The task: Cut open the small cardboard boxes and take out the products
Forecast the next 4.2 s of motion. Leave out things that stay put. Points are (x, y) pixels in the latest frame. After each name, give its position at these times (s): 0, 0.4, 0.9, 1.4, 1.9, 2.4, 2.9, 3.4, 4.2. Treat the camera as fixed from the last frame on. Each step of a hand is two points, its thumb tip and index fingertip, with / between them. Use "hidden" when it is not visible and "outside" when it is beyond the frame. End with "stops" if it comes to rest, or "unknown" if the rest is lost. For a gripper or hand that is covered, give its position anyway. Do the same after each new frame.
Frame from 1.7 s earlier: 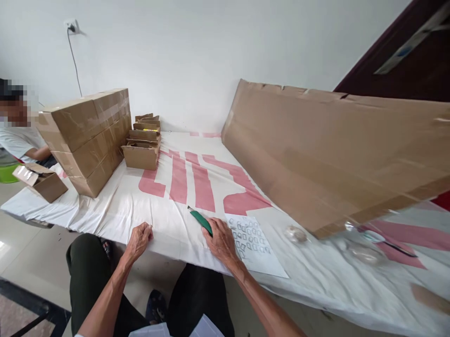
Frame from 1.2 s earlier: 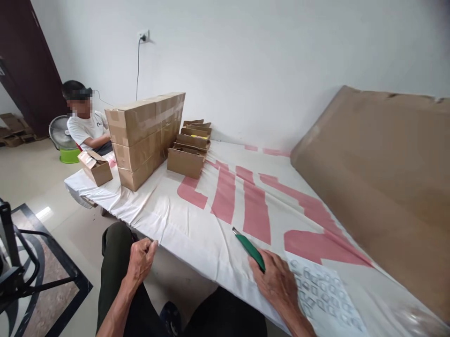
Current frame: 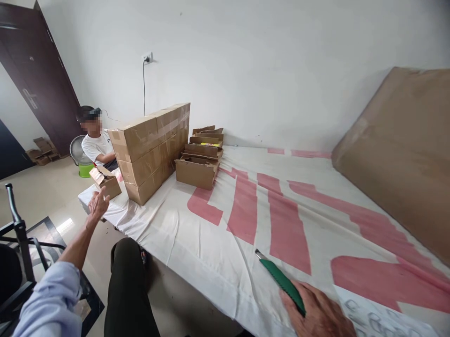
small cardboard box with loose flaps: (108, 183) (108, 183) (118, 193) (132, 206) (132, 210) (142, 215) (205, 246) (213, 242) (198, 238)
left hand: (109, 196)/(106, 188) (111, 189)/(106, 184) (117, 190)/(112, 189) (141, 226)/(131, 210) (137, 230)/(135, 208) (126, 223)/(119, 207) (177, 263)/(172, 218) (187, 266)/(177, 217) (203, 267)/(188, 221)
right hand: (285, 292)/(285, 282) (285, 291)/(286, 281) (285, 289)/(285, 280) (284, 288)/(286, 277) (154, 245)/(173, 216) (153, 233)/(170, 203) (236, 268)/(226, 237) (254, 262)/(251, 246) (197, 235)/(196, 235)

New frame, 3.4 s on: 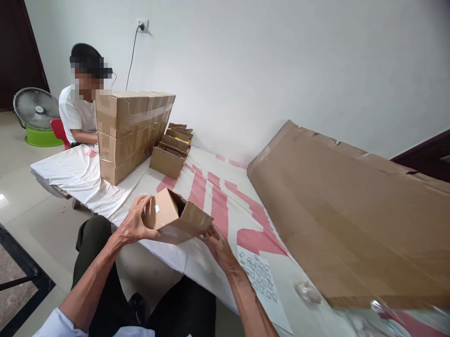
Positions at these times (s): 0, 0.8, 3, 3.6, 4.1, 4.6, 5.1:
small cardboard box with loose flaps: (179, 218) (171, 214) hidden hidden (154, 212) (160, 215) (161, 225)
left hand: (160, 237)/(154, 196) (173, 237)/(167, 200) unknown
right hand: (205, 232)/(203, 221) (173, 212)/(173, 211) (270, 285)/(266, 290) (263, 281)/(255, 287) (249, 262)/(239, 262) (187, 224)/(189, 207) (188, 247)/(188, 247)

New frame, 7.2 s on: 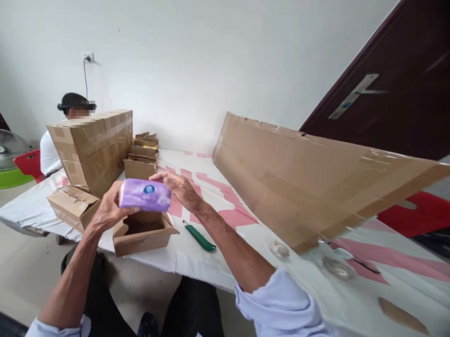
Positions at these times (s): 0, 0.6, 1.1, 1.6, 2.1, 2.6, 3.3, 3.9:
small cardboard box with loose flaps: (143, 233) (143, 233) (143, 233) (143, 233) (143, 233) (143, 233) (143, 233) (157, 227)
purple product pack: (145, 195) (145, 184) (144, 181) (151, 164) (166, 188) (277, 215) (138, 173) (140, 190)
left hand: (140, 206)/(133, 187) (136, 181)/(138, 185) (137, 176)/(136, 187) (143, 165)/(144, 166) (158, 195)/(157, 172) unknown
right hand: (159, 180)/(150, 182) (158, 179)/(156, 188) (159, 175)/(155, 185) (174, 158)/(162, 166) (177, 194)/(169, 178) (278, 224)/(283, 205) (159, 205)/(162, 189) (179, 212)/(179, 216)

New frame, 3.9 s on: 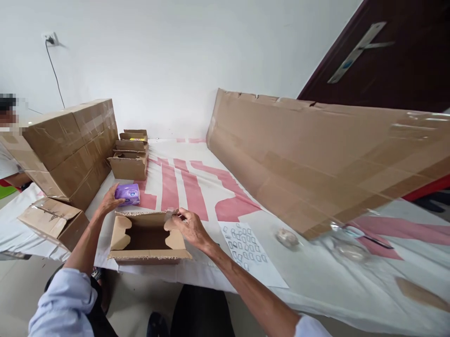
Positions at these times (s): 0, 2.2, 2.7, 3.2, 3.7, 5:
small cardboard box with loose flaps: (149, 239) (123, 199) (124, 186) (125, 174) (125, 178) (125, 178)
small taped cardboard box: (54, 223) (54, 223) (54, 223) (54, 223) (62, 227) (128, 230)
left hand: (129, 198)/(123, 184) (136, 211)/(132, 220) unknown
right hand: (173, 217)/(173, 220) (161, 239)/(155, 232) (161, 239)/(156, 233) stops

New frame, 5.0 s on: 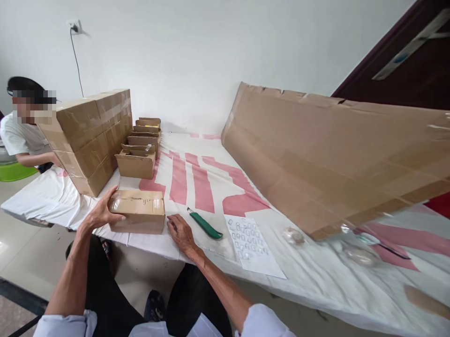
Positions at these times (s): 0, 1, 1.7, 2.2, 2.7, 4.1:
green utility knife: (205, 225) (205, 216) (187, 218) (180, 205) (192, 210) hidden
small taped cardboard box: (137, 212) (149, 223) (148, 225) (147, 225) (151, 225) (148, 222)
left hand: (124, 216)/(118, 184) (141, 244)/(124, 205) (146, 245)/(130, 209) (141, 247)/(125, 212) (138, 252)/(125, 215) (161, 239)/(143, 206)
right hand: (169, 223)/(163, 219) (202, 217)/(200, 215) (181, 209)/(179, 211) (174, 211)/(175, 206) (187, 212)/(188, 210) (149, 212)/(150, 214)

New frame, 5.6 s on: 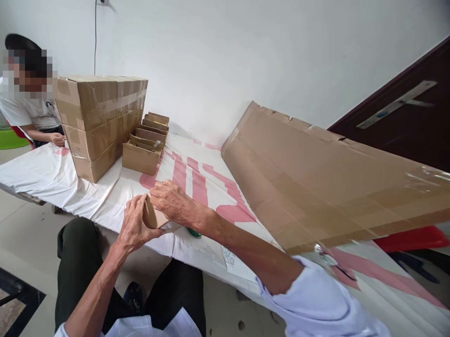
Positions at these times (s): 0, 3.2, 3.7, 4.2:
small taped cardboard box: (155, 213) hidden hidden (150, 202)
right hand: (156, 201)/(155, 208) (250, 251)/(241, 252) (242, 252)/(235, 252) (244, 242)/(235, 239)

